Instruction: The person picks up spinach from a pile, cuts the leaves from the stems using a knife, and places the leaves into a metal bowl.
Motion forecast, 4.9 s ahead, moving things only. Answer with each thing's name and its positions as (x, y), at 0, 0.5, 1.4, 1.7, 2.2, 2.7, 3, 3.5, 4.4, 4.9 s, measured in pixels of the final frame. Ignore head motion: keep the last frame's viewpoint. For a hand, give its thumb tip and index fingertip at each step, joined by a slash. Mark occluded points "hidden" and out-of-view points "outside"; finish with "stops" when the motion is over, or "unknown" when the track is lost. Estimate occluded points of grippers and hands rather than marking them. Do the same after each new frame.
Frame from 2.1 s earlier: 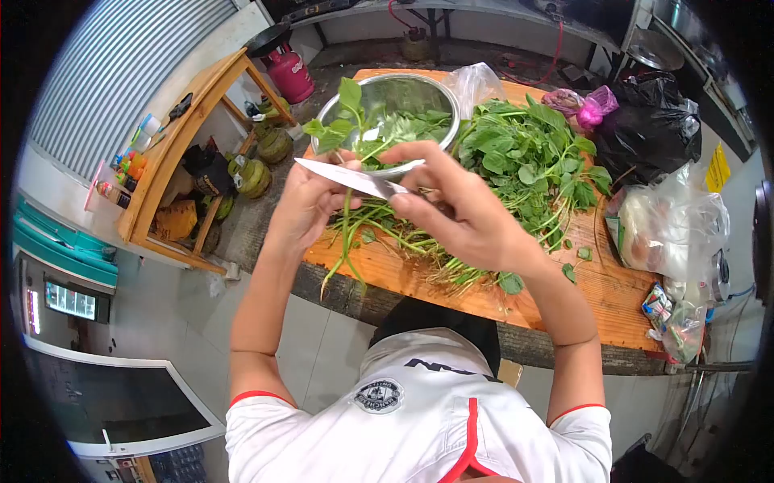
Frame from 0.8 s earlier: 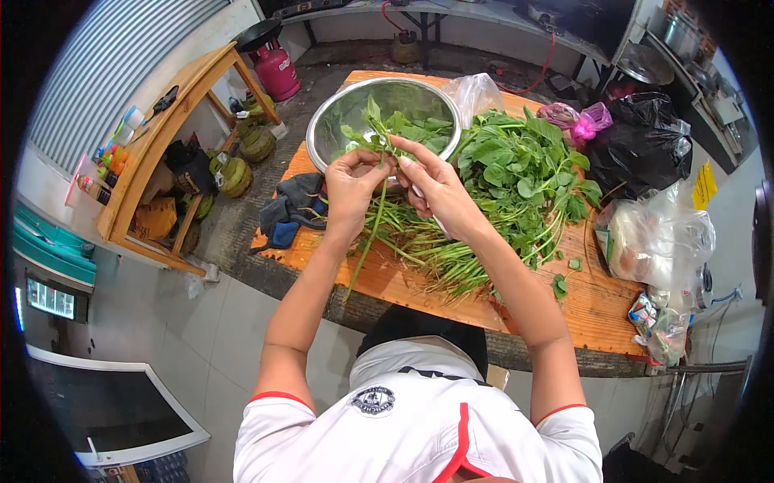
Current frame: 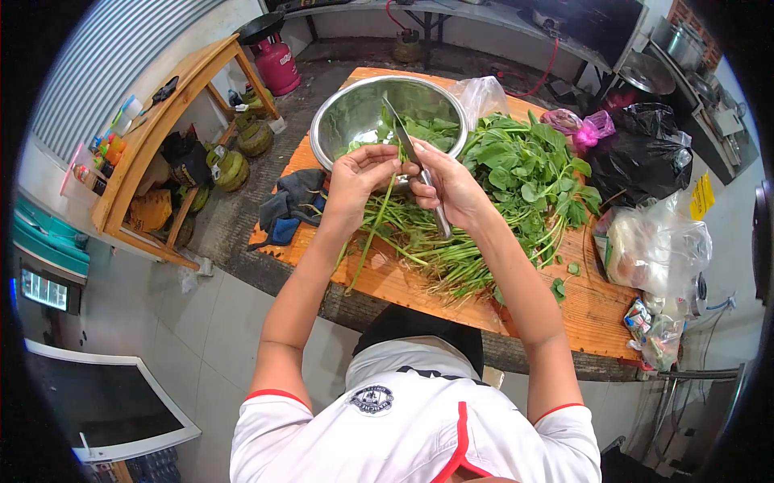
steel kitchen knife: (418, 167) (427, 171) (431, 175) (428, 154) (414, 181) (410, 172) (413, 163) (410, 181) (470, 145) (705, 222)
thick-stemmed spinach stalk: (388, 193) (378, 196) (375, 197) (371, 199) (357, 195) (362, 198) (364, 203) (367, 202) (335, 273) hidden
left hand: (396, 162)/(396, 151) (398, 163)/(400, 145) (398, 163)/(401, 150) (396, 164)/(392, 148) (378, 144)/(364, 135) (385, 148)/(379, 144) (383, 163)/(382, 156) (378, 153)/(379, 149) (406, 211)/(420, 204) (408, 258)/(424, 250)
right hand: (418, 146)/(401, 137) (419, 145)/(403, 135) (419, 150)/(406, 142) (424, 129)/(413, 128) (405, 155)/(389, 145) (405, 148)/(391, 142) (411, 141)/(400, 138) (401, 154)/(385, 146) (475, 119)/(449, 126) (727, 220)/(713, 173)

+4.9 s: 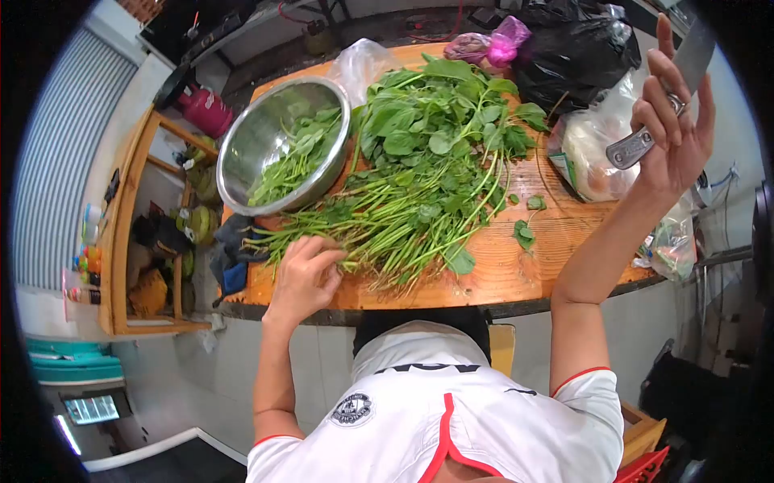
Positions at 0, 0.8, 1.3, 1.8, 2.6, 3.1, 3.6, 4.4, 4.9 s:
steel kitchen knife: (672, 99) (669, 138) (661, 134) (678, 106) (669, 93) (475, 38) (427, 112) (414, 119) (445, 92)
thin-stemmed spinach stalk: hidden hidden hidden (415, 156) (409, 153) (392, 175) (376, 181) (371, 196) (366, 197)
yellowed spinach leaf: hidden hidden hidden hidden hidden hidden hidden (380, 143) (415, 127)
left hand: (331, 267)/(342, 254) (371, 218)/(370, 212) (421, 177)/(424, 165) (419, 166)/(421, 153) (409, 153)/(403, 150) (398, 154)/(395, 126) (369, 176)/(381, 137) (362, 205)/(379, 161) (359, 205)/(373, 160)
right hand: (705, 87)/(655, 25) (724, 122)/(706, 74) (731, 115)/(706, 62) unknown

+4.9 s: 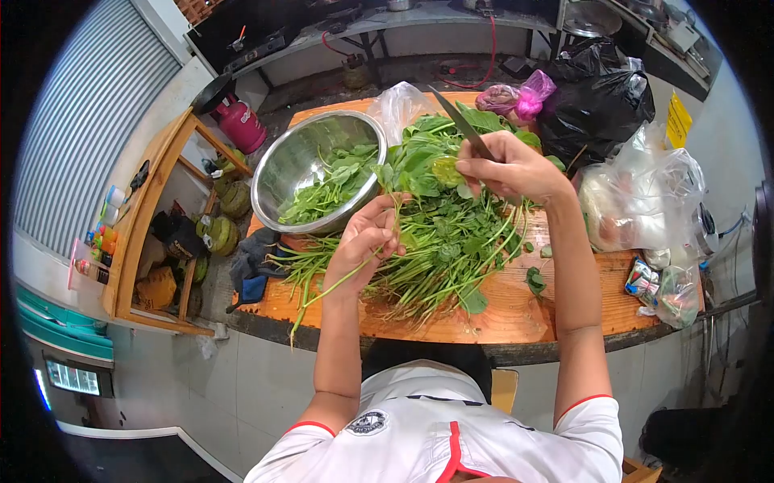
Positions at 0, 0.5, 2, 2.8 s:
steel kitchen knife: (476, 141) hidden (450, 165) (514, 112)
thin-stemmed spinach stalk: (395, 229) (401, 227) (382, 240) (334, 260)
yellowed spinach leaf: (447, 170) (451, 254) stops
left hand: (389, 235)/(406, 197) (397, 234)/(415, 193) (387, 227)/(393, 218) (325, 244)/(333, 236)
right hand: (458, 171)/(467, 182) (426, 205)/(431, 205) (426, 188)/(431, 183) (487, 124)/(490, 122)

